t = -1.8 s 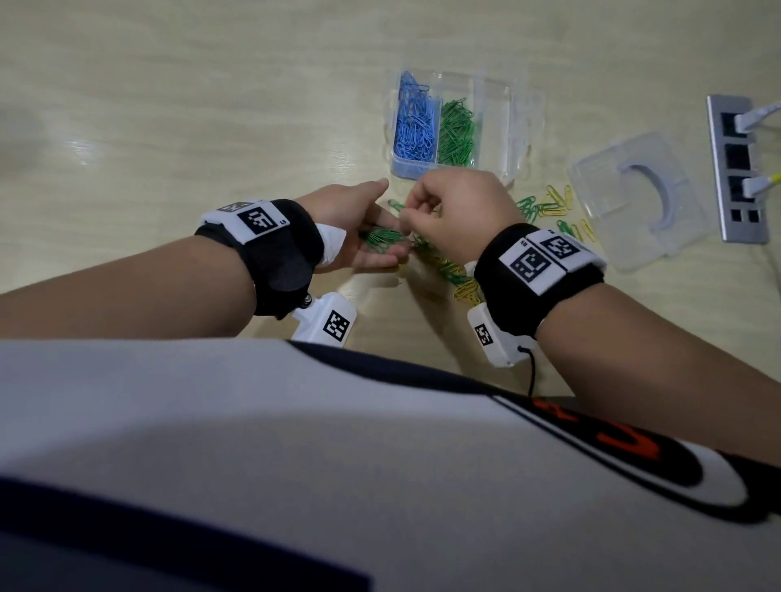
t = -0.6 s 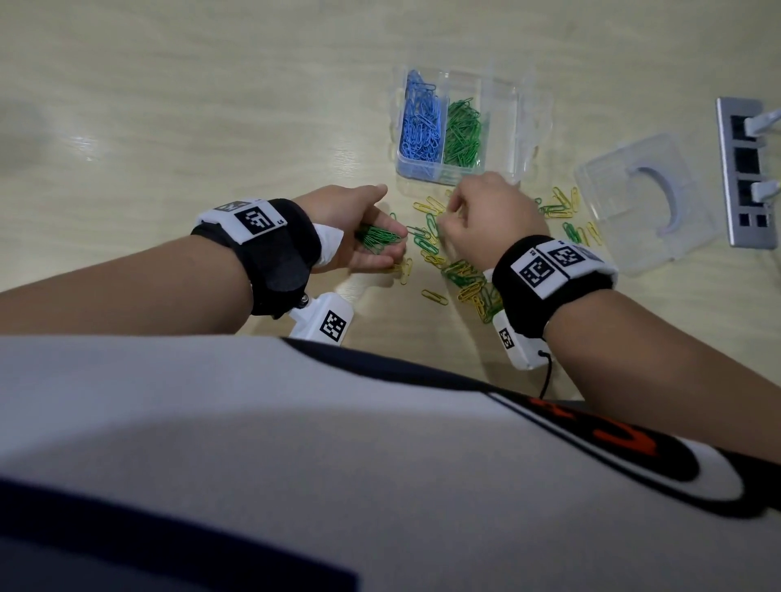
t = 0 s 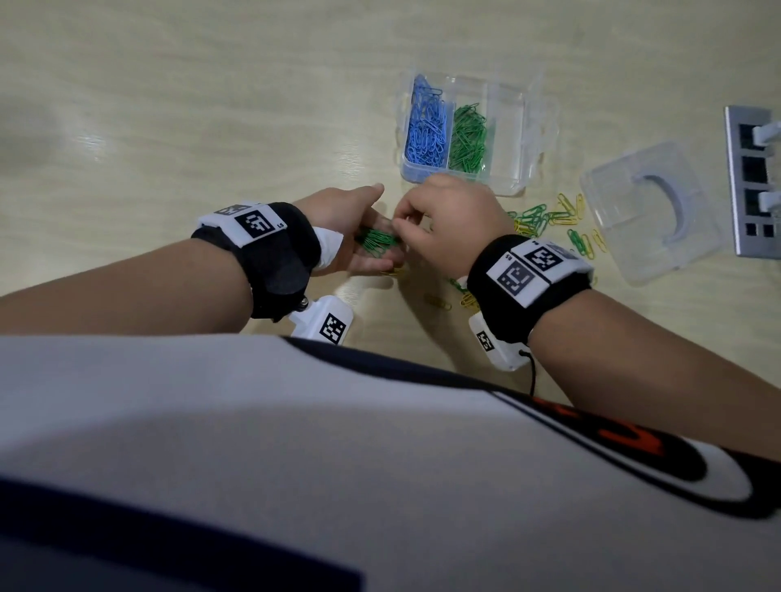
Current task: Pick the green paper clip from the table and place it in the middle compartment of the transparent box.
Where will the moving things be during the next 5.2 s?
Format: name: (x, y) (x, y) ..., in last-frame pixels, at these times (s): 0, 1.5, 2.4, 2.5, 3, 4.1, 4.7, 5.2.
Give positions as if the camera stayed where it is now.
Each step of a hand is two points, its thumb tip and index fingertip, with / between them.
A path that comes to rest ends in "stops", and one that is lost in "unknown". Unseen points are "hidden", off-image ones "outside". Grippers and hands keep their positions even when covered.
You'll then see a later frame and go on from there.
bunch of green paper clips: (376, 240) (377, 238) (385, 240) (390, 243) (386, 243) (404, 250) (411, 252) (418, 254)
green paper clip: hidden (443, 229) (413, 221) (402, 228) hidden hidden hidden hidden
left hand: (383, 188)/(399, 234) (385, 194)/(405, 236) (392, 194)/(410, 239) (394, 197)/(412, 238) (400, 208)/(407, 234) (417, 221)/(428, 247) (426, 218)/(433, 246) (435, 219)/(440, 249)
right hand: (396, 213)/(398, 217) (462, 226)/(458, 230) (427, 224)/(424, 225) (414, 221)/(411, 223) (452, 247)/(461, 241) (465, 243)/(468, 246) (452, 260)/(452, 263) (457, 255)/(454, 255)

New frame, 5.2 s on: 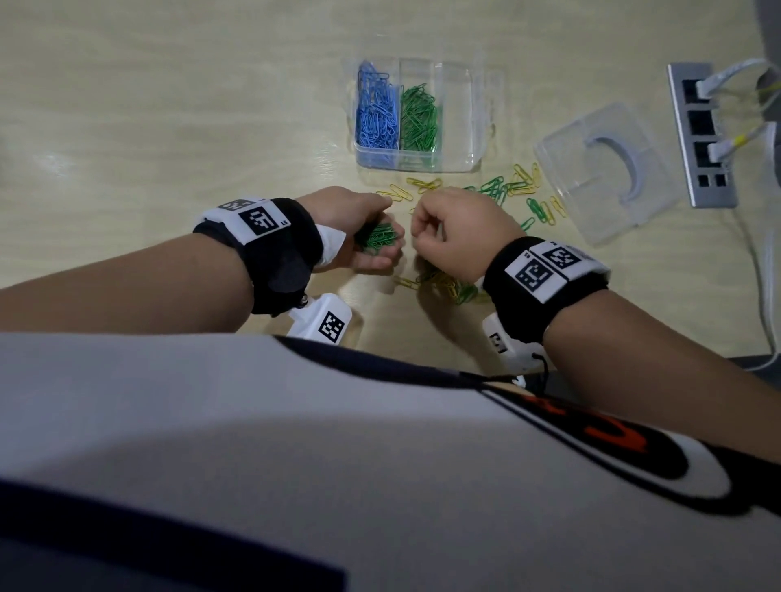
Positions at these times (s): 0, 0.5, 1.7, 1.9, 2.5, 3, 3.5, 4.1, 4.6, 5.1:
bunch of green paper clips: (378, 236) (372, 236) (378, 238) (379, 239) (374, 241) (371, 237) (377, 236) (383, 235) (395, 231) (408, 229)
pile of yellow and green paper clips: (449, 281) (449, 281) (449, 281) (449, 281) (449, 281) (449, 281) (449, 281) (452, 233) (458, 240) (469, 236)
left hand: (391, 200)/(399, 228) (385, 199)/(396, 229) (391, 193)/(406, 236) (390, 193)/(405, 234) (387, 195)/(396, 231) (380, 191)/(397, 232) (388, 189)/(403, 230) (393, 191)/(409, 229) (405, 187)/(421, 226) (416, 183)/(435, 220)
right hand: (416, 232)/(414, 233) (427, 229)/(426, 232) (442, 224)/(448, 231) (434, 244)/(436, 242) (400, 226)/(410, 230) (429, 211)/(446, 214) (413, 221)/(422, 223) (456, 225)/(469, 195) (492, 228)/(485, 214) (449, 229)/(466, 192)

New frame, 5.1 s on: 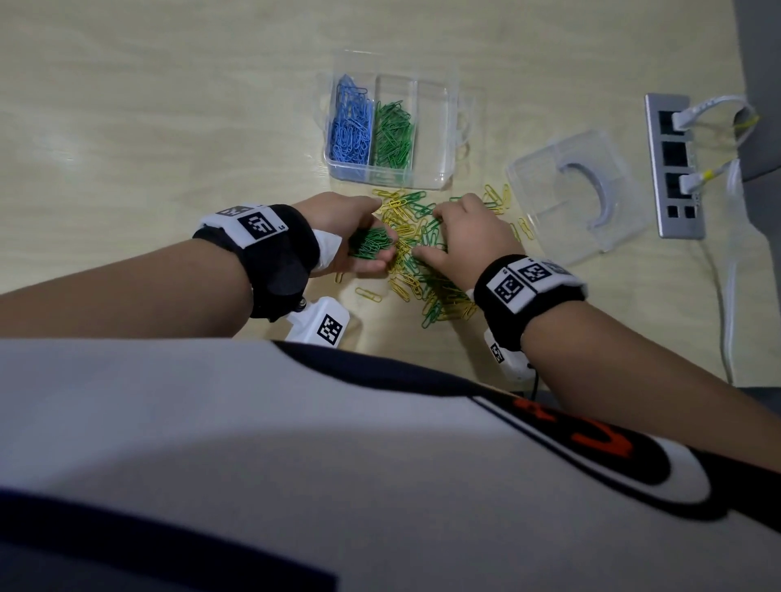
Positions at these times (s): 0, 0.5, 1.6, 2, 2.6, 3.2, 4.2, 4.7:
bunch of green paper clips: (371, 243) (368, 243) (374, 244) (377, 246) (387, 250) (376, 246) stops
green paper clip: hidden hidden (447, 257) (442, 228) (396, 218) hidden hidden hidden
left hand: (381, 199)/(396, 236) (380, 199)/(393, 236) (387, 200)/(401, 237) (389, 203)/(403, 240) (404, 214)/(413, 230) (393, 207)/(401, 238) (386, 206)/(393, 236) (386, 198)/(397, 221)
right hand: (415, 245)/(436, 209) (443, 238)/(449, 235) (451, 261)/(444, 249) (452, 230)/(451, 231) (403, 221)/(400, 212) (465, 242)/(458, 223) (450, 237)/(454, 235) (389, 221)/(386, 220)

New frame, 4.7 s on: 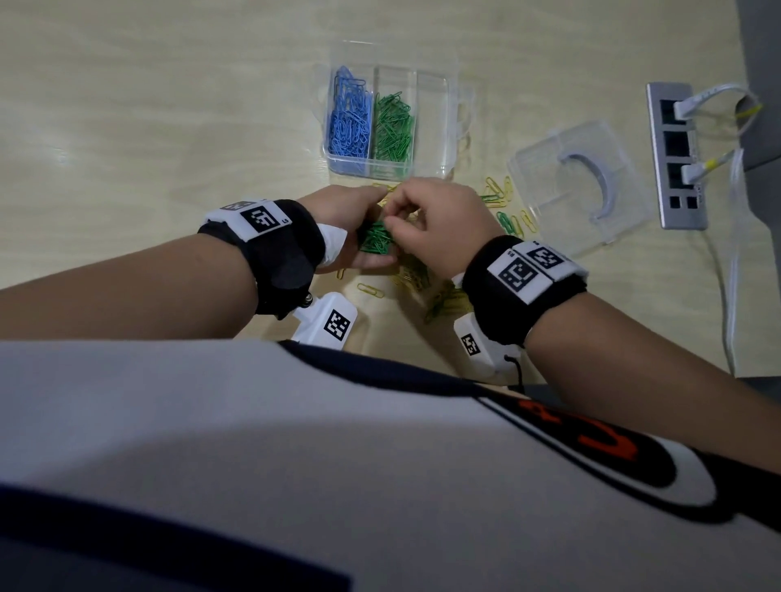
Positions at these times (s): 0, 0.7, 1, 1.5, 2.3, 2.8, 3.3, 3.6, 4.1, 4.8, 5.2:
bunch of green paper clips: (376, 238) (366, 229) (368, 228) (368, 232) (366, 235) (364, 236) (367, 235) (370, 240) (363, 240) (369, 249) (340, 231)
green paper clip: hidden hidden hidden (360, 257) (357, 302) stops
left hand: (388, 192)/(399, 216) (372, 175)/(394, 221) (372, 175)/(395, 221) (373, 182)/(395, 225) (370, 185)/(390, 225) (368, 187)/(389, 226) (373, 186)/(393, 228) (377, 190)/(395, 233) (367, 191)/(389, 233) (379, 197)/(393, 230) (339, 182)/(363, 220)
right hand: (392, 216)/(389, 215) (445, 205)/(440, 198) (443, 215)/(452, 208) (431, 181)/(429, 190) (392, 218)/(394, 218) (450, 217)/(460, 218) (452, 234)/(460, 245) (411, 220)/(414, 224) (418, 245)/(427, 235) (381, 234)/(381, 228) (361, 288)/(361, 282)

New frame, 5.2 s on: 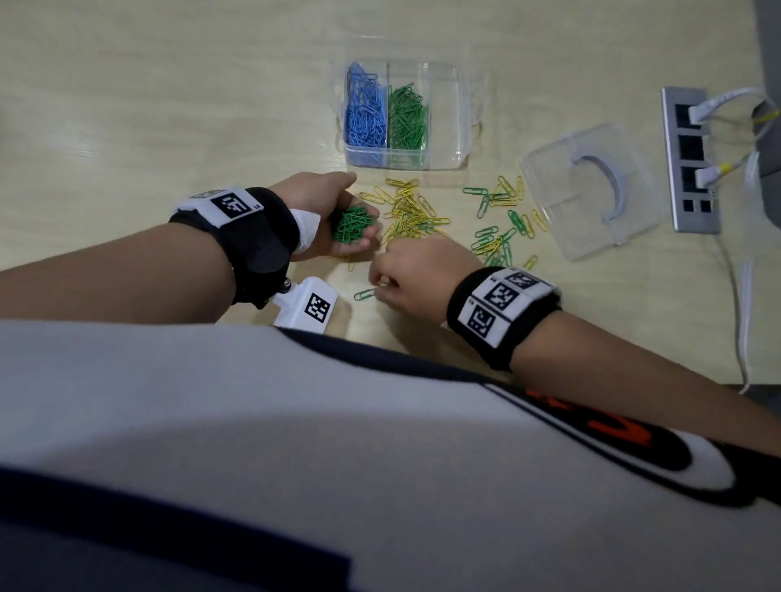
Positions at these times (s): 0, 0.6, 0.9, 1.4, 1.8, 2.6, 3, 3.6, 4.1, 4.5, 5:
bunch of green paper clips: (353, 223) (352, 218) (345, 218) (340, 228) (356, 232) (352, 225) (351, 224) (355, 227) (367, 229) stops
green paper clip: (365, 294) (351, 303) (356, 304) hidden hidden hidden hidden hidden hidden hidden hidden
left hand: (354, 175)/(375, 213) (355, 168)/(374, 206) (348, 169)/(367, 207) (344, 181)/(361, 218) (362, 187)/(379, 224) (357, 198)/(374, 215) (356, 196)/(371, 216) (362, 197)/(375, 219) (375, 194)/(390, 219) stops
right hand: (371, 280)/(372, 274) (373, 286)/(359, 279) (373, 284)/(365, 273) (367, 240)/(375, 243) (395, 216)/(407, 195) (419, 206)/(419, 198) (406, 231)/(416, 228) (405, 204)/(406, 208) (440, 223)/(456, 218) (454, 210)/(442, 211) (445, 246)/(441, 236)

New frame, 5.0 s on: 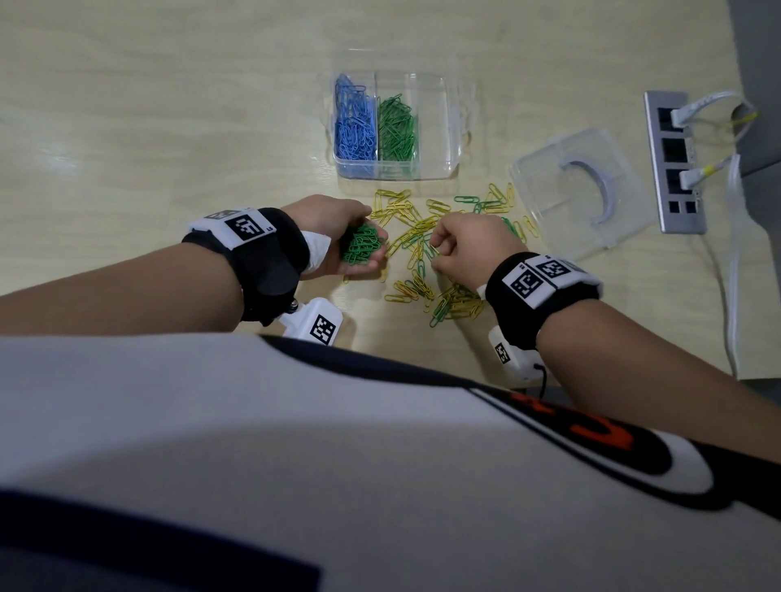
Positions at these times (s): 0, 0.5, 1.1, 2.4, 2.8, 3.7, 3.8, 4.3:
bunch of green paper clips: (361, 242) (361, 244) (361, 244) (369, 247) (362, 244) (371, 245) (369, 246) (376, 247)
left hand: (370, 210)/(384, 234) (369, 212)/(384, 235) (368, 212)/(383, 236) (378, 216)/(389, 238) (371, 218)/(385, 238) (383, 218)/(396, 238) (378, 215)/(392, 241) (387, 216)/(400, 242)
right hand: (439, 255)/(434, 246) (456, 221)/(450, 219) (435, 249)/(436, 249) (390, 220)/(393, 228) (408, 212)/(401, 217) (394, 218)/(393, 223) (438, 213)/(434, 220) (465, 238)/(450, 243)

